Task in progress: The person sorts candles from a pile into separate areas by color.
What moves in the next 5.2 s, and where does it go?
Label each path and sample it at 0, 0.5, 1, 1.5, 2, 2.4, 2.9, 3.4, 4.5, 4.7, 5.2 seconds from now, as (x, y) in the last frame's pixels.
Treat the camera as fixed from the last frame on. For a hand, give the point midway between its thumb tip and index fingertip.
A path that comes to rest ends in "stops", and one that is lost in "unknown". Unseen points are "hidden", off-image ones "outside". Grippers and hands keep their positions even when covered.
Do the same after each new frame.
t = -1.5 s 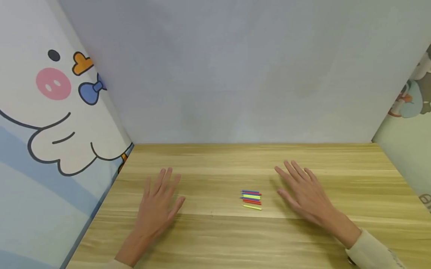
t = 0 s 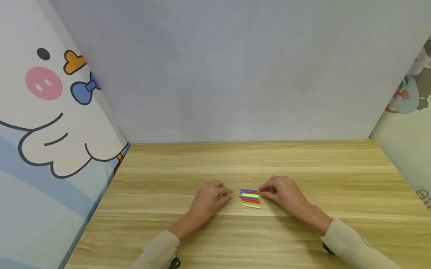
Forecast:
red candle: (251, 192) (252, 192) (251, 192) (252, 192) (251, 190) (253, 179) (253, 173) stops
left hand: (229, 192) (240, 202) stops
right hand: (255, 189) (254, 190) (254, 190) (253, 189) (253, 187) (255, 177) (254, 171) (256, 169) (258, 174) (257, 180) (255, 193)

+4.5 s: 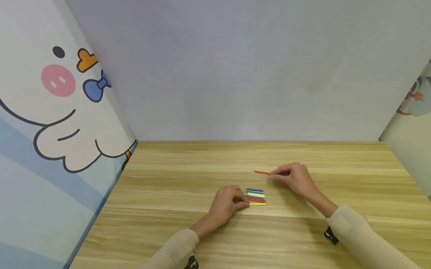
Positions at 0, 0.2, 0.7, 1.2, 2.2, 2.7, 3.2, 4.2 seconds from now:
red candle: (257, 200) (257, 200) (257, 200) (257, 200) (257, 199) (257, 200) (257, 199) (264, 183)
right hand: (265, 174) (264, 180) (262, 193) (260, 196) (260, 195) (259, 195) (258, 195) (267, 182)

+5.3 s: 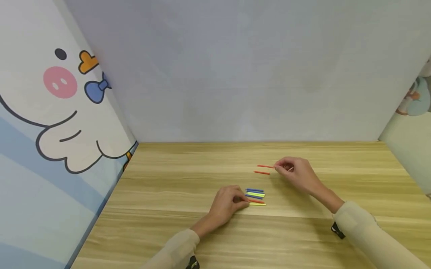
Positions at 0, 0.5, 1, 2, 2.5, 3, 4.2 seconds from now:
right hand: (269, 166) (269, 162) (265, 162) (263, 166) (263, 165) (266, 168) (260, 196)

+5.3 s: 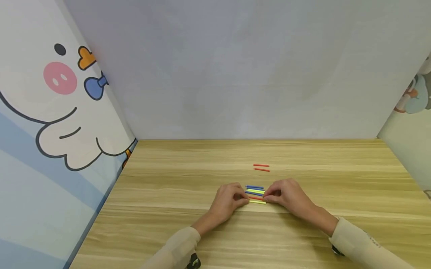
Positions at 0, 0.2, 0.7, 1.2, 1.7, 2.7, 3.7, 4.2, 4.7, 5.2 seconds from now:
red candle: (256, 198) (256, 197) (255, 196) (258, 188) (262, 173) (266, 157) (262, 161) stops
right hand: (258, 195) (257, 194) (258, 192) (261, 185) (265, 173) (268, 157) (263, 159) (262, 160) (262, 160) (264, 163)

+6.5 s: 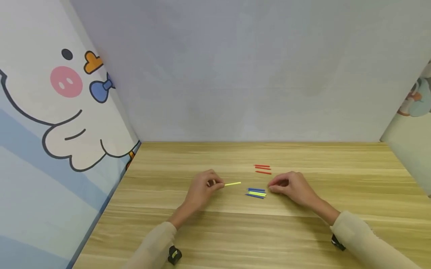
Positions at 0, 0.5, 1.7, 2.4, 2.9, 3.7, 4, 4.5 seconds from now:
yellow candle: (232, 184) (209, 178) (188, 184) (190, 190) stops
left hand: (221, 182) (200, 177) (181, 181) (182, 187) (182, 185) (216, 181) (225, 183) (241, 191)

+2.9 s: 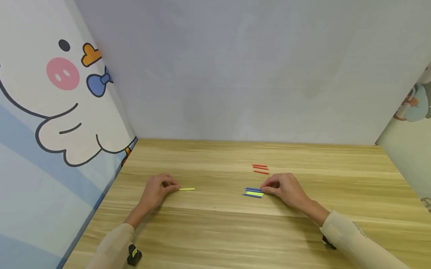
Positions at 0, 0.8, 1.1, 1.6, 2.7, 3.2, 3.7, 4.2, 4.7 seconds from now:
yellow candle: (255, 194) (255, 194) (255, 194) (255, 194) (255, 197) (255, 197) (255, 197) (253, 193) (250, 185)
left hand: (179, 183) (214, 180) (222, 182) (238, 190) (243, 192) (242, 191) (241, 190) (240, 185) (238, 179)

